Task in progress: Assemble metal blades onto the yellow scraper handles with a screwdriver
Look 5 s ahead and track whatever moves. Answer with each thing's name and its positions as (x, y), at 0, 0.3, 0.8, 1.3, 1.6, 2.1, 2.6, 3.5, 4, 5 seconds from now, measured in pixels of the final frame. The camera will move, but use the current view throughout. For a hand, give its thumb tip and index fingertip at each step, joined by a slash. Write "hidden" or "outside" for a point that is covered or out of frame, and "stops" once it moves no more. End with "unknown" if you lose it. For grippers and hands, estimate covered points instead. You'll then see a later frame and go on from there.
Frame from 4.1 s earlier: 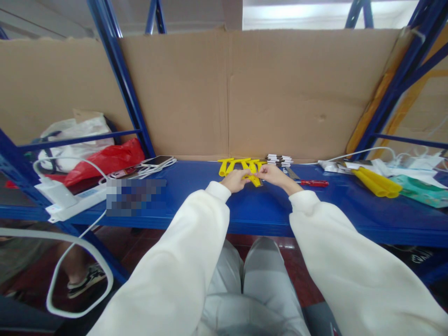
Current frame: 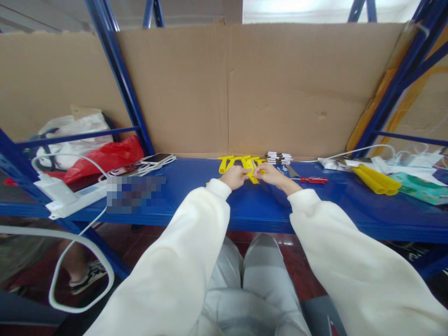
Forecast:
yellow scraper handle: (250, 175) (250, 176) (249, 175) (248, 174) (249, 174) (249, 172) (247, 170) (246, 169) (249, 169) (244, 164)
small yellow clamp plate: (256, 171) (256, 171) (258, 172) (254, 169) (254, 169) (253, 169) (252, 167) (251, 165) (254, 164) (251, 158)
left hand: (247, 177)/(253, 172) (247, 177)/(252, 171) (247, 177)/(251, 171) (247, 175)/(250, 169) (248, 175)/(252, 170) (247, 175)/(252, 168) (246, 172)/(251, 166) (245, 173)/(251, 160) (239, 177)/(258, 171) (240, 172)/(254, 161)
right hand: (253, 175)/(253, 178) (252, 175)/(253, 178) (253, 176)/(253, 179) (253, 173)/(253, 167) (251, 173)/(252, 169) (251, 174)/(252, 169) (249, 175)/(251, 176) (250, 174)/(252, 174) (255, 175)/(255, 174) (266, 161)/(266, 162)

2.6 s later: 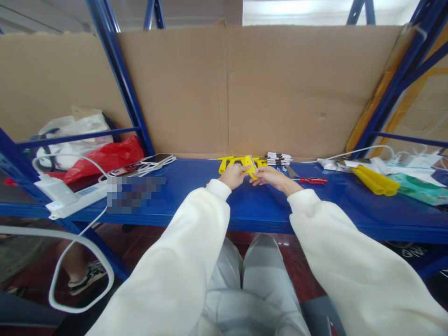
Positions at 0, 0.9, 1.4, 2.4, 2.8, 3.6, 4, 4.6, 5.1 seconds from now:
yellow scraper handle: (247, 171) (246, 169) (248, 169) (244, 165) (238, 176) (242, 187) stops
small yellow clamp plate: (251, 168) (251, 166) (254, 164) (251, 158) (248, 153) (260, 170) stops
left hand: (246, 173)/(251, 167) (245, 173)/(251, 161) (239, 178)/(258, 171) (240, 172)/(254, 161) (247, 167)/(247, 147) (255, 180)/(258, 165) stops
right hand: (248, 175)/(251, 177) (250, 175)/(252, 174) (255, 176)/(255, 174) (266, 162)/(266, 162) unknown

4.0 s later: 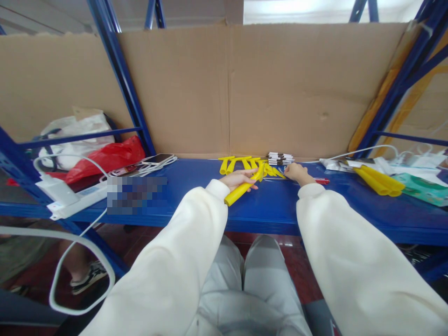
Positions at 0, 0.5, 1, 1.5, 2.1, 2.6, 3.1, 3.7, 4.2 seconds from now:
right hand: (286, 172)/(284, 174) (286, 172)/(283, 173) (278, 176)/(282, 174) (281, 173)/(280, 171) (286, 172)/(283, 171) (287, 173)/(285, 171) (288, 174)/(284, 171) (287, 161)/(283, 160) (279, 161)/(279, 160)

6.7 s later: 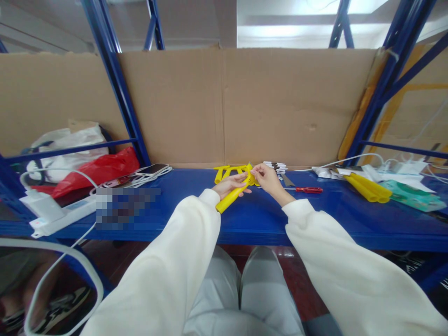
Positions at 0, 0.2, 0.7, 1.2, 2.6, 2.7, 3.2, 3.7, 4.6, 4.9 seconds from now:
left hand: (247, 185)/(251, 169) (246, 185)/(252, 168) (244, 186)/(252, 172) (241, 184)/(250, 168) (241, 183)/(247, 167) (240, 183)/(247, 166) (238, 182)/(244, 164) (240, 184)/(247, 167) (246, 187)/(252, 172) (246, 186)/(252, 170)

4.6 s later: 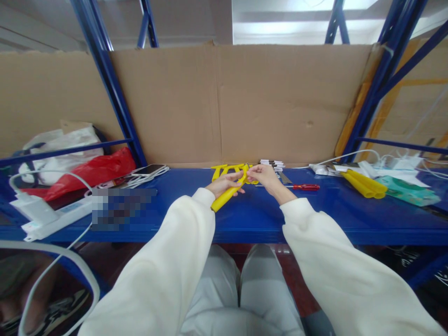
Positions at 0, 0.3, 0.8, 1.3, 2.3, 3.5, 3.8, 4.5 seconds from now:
yellow scraper handle: (228, 194) (228, 193) (228, 194) (229, 193) (229, 192) (224, 186) stops
small yellow clamp plate: (245, 174) (245, 173) (246, 172) (247, 172) (248, 171) (227, 166) stops
red-handled screwdriver: (301, 187) (301, 187) (301, 187) (301, 187) (301, 187) (295, 187) (296, 186) (279, 176)
left hand: (243, 185)/(249, 170) (243, 185)/(249, 168) (242, 184)/(248, 166) (242, 184)/(249, 167) (243, 182)/(248, 165) (230, 177)/(226, 161) (230, 178)/(226, 164) (231, 179)/(227, 165)
right hand: (243, 174)/(249, 172) (241, 170)/(249, 171) (240, 169)/(249, 172) (241, 169)/(251, 170) (242, 168)/(249, 169) (299, 185)/(294, 184) (300, 188)/(295, 188) (282, 179)/(281, 176)

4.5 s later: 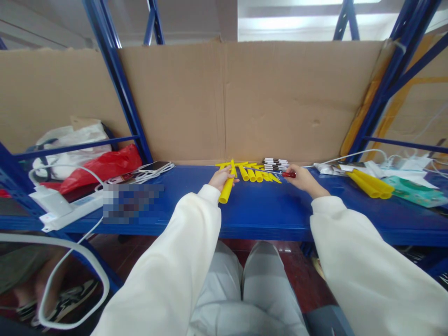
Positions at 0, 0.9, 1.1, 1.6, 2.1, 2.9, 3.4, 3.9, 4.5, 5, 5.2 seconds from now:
red-handled screwdriver: (284, 174) (281, 174) (281, 174) (281, 175) (280, 177) stops
right hand: (286, 178)/(285, 175) (281, 177)/(283, 175) (281, 177)/(283, 175) (281, 179)/(284, 176) (277, 182)/(283, 180) (277, 184)/(279, 186) (276, 183)/(279, 183) (274, 180)/(280, 186) (275, 180)/(278, 182) stops

